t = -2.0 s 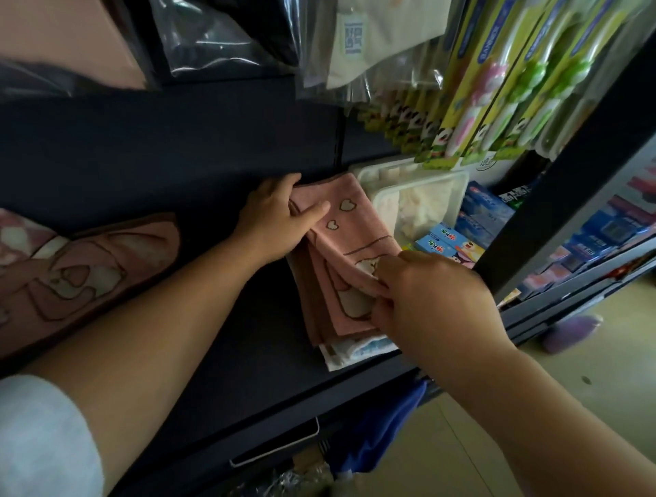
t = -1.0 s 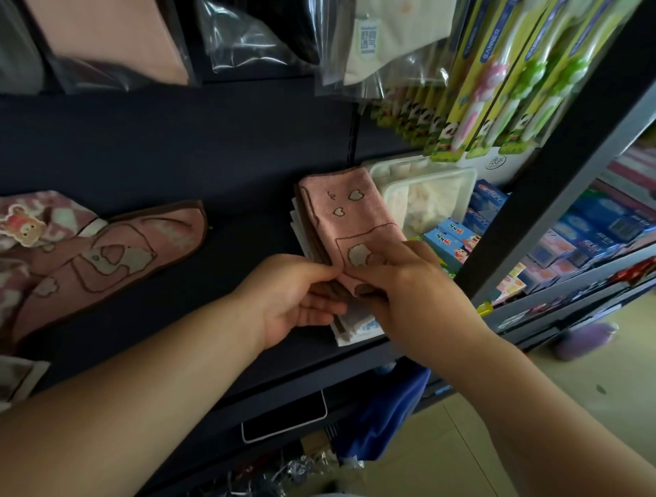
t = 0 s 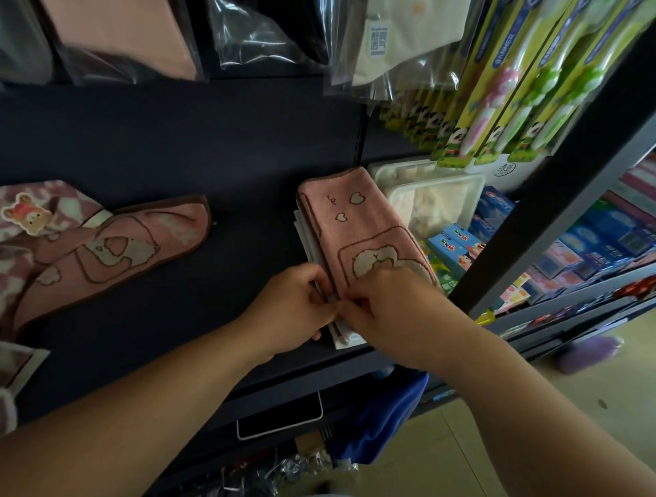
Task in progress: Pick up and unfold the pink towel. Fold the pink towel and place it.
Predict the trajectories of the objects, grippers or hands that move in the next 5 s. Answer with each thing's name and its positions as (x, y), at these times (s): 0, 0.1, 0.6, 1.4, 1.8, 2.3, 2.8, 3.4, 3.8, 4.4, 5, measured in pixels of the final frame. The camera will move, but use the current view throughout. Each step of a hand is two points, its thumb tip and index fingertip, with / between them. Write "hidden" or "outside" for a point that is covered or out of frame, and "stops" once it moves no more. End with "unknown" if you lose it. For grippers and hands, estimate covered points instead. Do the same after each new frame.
pink towel with duck and hearts: (364, 238) (362, 238) (344, 244) stops
red and white patterned towel: (14, 364) (14, 364) (14, 364) outside outside (34, 387) (4, 351) outside outside (34, 400) (64, 388)
left hand: (340, 302)/(331, 299) (336, 307)/(326, 300) (68, 327)/(21, 309) outside outside (67, 318)/(66, 297) outside outside outside outside outside
right hand: (338, 296)/(359, 316) (336, 288)/(354, 306) (129, 348)/(148, 309) outside (42, 292)/(11, 301) (94, 316)/(103, 300) (145, 225)/(203, 253) (224, 181)/(261, 218) (217, 161)/(251, 190) (98, 354)/(95, 294) (85, 392)/(121, 294)

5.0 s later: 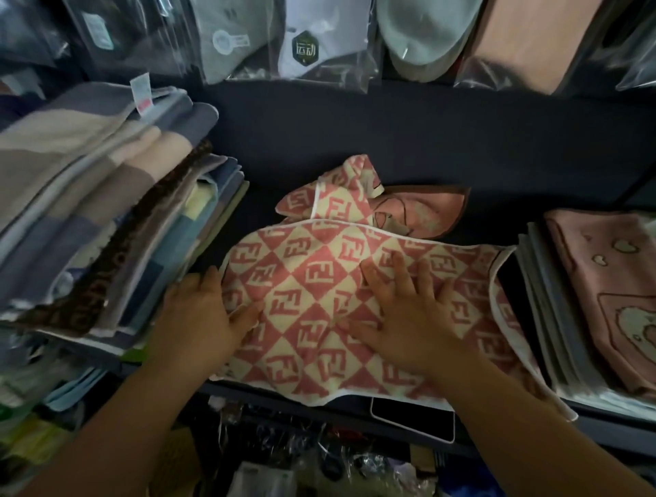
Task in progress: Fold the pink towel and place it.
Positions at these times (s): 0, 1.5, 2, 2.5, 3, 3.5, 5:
red and white patterned towel: (343, 313) (308, 294) (388, 316) (404, 335) (401, 320) (402, 318) (398, 328)
left hand: (262, 303)/(210, 269) (199, 193)/(211, 180) (388, 233)/(403, 219) (469, 254)/(461, 239) (400, 297)/(388, 260) (410, 336)/(374, 254) (358, 280)/(336, 268)
right hand: (345, 321)/(366, 256) (286, 311)/(295, 248) (442, 287)/(430, 281) (497, 268)/(463, 260) (472, 277)/(456, 258) (473, 292)/(469, 270) (408, 342)/(405, 283)

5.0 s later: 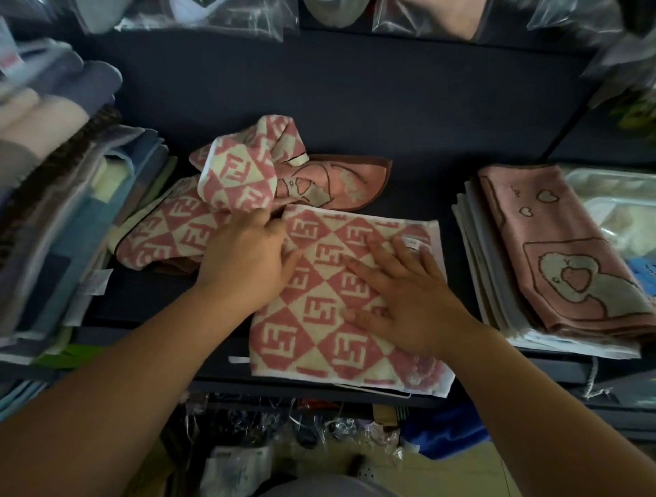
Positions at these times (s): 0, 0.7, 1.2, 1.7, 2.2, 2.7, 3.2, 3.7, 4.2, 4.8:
red and white patterned towel: (343, 297) (350, 300) (328, 290) (352, 272) (362, 291) (365, 289) (341, 294) (331, 302) (350, 303) (413, 273)
left hand: (300, 252)/(277, 242) (305, 299)/(305, 271) (305, 280)/(322, 214) (396, 320)/(394, 251) (380, 308)/(359, 247) (401, 346)/(373, 252) (344, 312)/(310, 252) (316, 352)/(285, 254) (283, 287)/(286, 274) (338, 232)/(339, 202)
right hand: (351, 310)/(348, 251) (349, 342)/(350, 260) (367, 215)/(330, 218) (389, 239)/(405, 214) (391, 237)/(395, 215) (390, 241)/(388, 220) (367, 257)/(378, 224) (357, 280)/(362, 237) (376, 288)/(396, 263) (492, 301)/(482, 233)

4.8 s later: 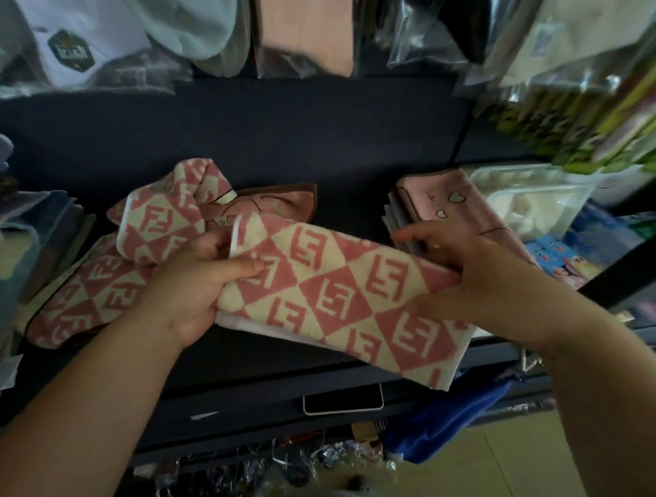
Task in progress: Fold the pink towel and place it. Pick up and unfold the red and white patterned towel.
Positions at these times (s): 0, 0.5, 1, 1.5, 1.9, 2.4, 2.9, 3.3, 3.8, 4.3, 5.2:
red and white patterned towel: (338, 295) (468, 222) (465, 239) (458, 236) (464, 238) (503, 217) (449, 240) stops
red and white patterned towel: (144, 241) (144, 241) (144, 241) (144, 241) (144, 241) (144, 241) (149, 247) (190, 279) (214, 287) (181, 216) (205, 265)
pink cartoon towel with brown trim: (261, 203) (261, 203) (261, 203) (261, 203) (261, 203) (261, 203) (261, 203) (337, 245) (203, 238) stops
left hand: (266, 266)/(266, 236) (420, 138)/(419, 143) (437, 178)/(430, 178) (479, 198)/(479, 179) (464, 212)/(466, 179) (369, 227)/(353, 187) (159, 309)/(160, 281) (169, 345)/(183, 338) (196, 320)/(146, 267) (81, 214)/(68, 222) (189, 245)/(144, 252)
right hand: (414, 307)/(391, 246) (538, 258)/(533, 227) (523, 300)/(514, 265) (456, 242)/(469, 208) (451, 257)/(470, 218) (392, 246)/(407, 197) (254, 297)/(265, 252) (208, 314)/(187, 268) (262, 309)/(273, 277) (284, 216)/(299, 210) (257, 284)/(249, 241)

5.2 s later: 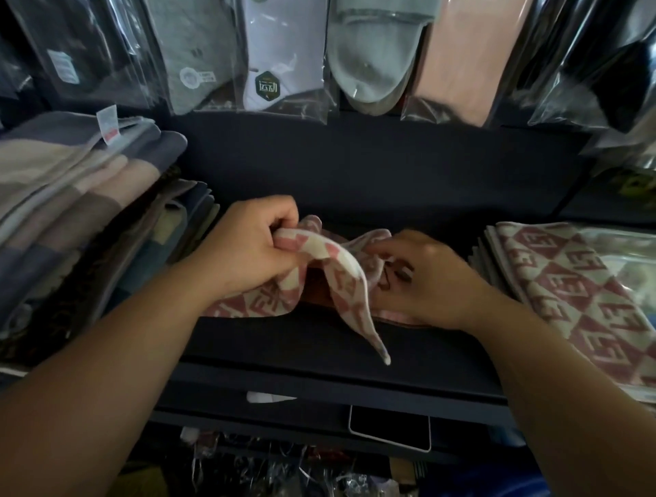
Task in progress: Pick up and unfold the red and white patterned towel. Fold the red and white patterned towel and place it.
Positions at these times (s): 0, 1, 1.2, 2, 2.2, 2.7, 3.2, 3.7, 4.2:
red and white patterned towel: (323, 266) (341, 259) (354, 255) (340, 331) (325, 343) (332, 346) (311, 334) (315, 313) (321, 325)
left hand: (320, 247)/(283, 245) (314, 305)/(309, 286) (296, 298)/(291, 303) (237, 380)/(211, 359) (271, 329)/(255, 328) (287, 310)/(281, 303) (190, 215)/(188, 217) (242, 266)/(218, 223) (206, 275)/(211, 292)
right hand: (362, 293)/(357, 254) (397, 248)/(379, 241) (436, 211)/(421, 196) (404, 395)/(400, 376) (395, 319)/(391, 301) (382, 345)/(395, 287) (409, 297)/(407, 284) (373, 296)/(380, 259) (366, 350)/(383, 281)

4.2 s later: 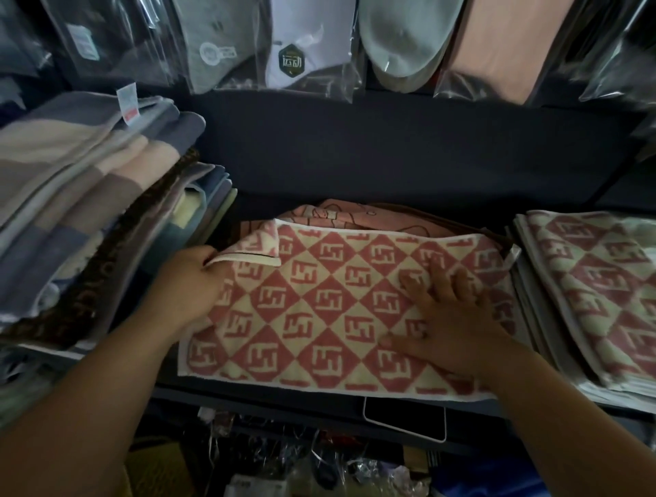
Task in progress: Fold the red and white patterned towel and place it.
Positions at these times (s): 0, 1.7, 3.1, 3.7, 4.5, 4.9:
red and white patterned towel: (343, 313) (340, 318) (391, 328) (375, 330) (369, 336) (347, 333)
left hand: (226, 259)/(230, 276) (321, 214)/(330, 185) (399, 340)/(367, 264) (359, 337)/(332, 269) (299, 298)/(301, 297) (275, 311)/(272, 312)
right hand: (388, 339)/(404, 270) (370, 357)/(367, 285) (452, 326)/(456, 318) (395, 350)/(405, 293) (376, 307)/(383, 277) (356, 274)/(337, 241)

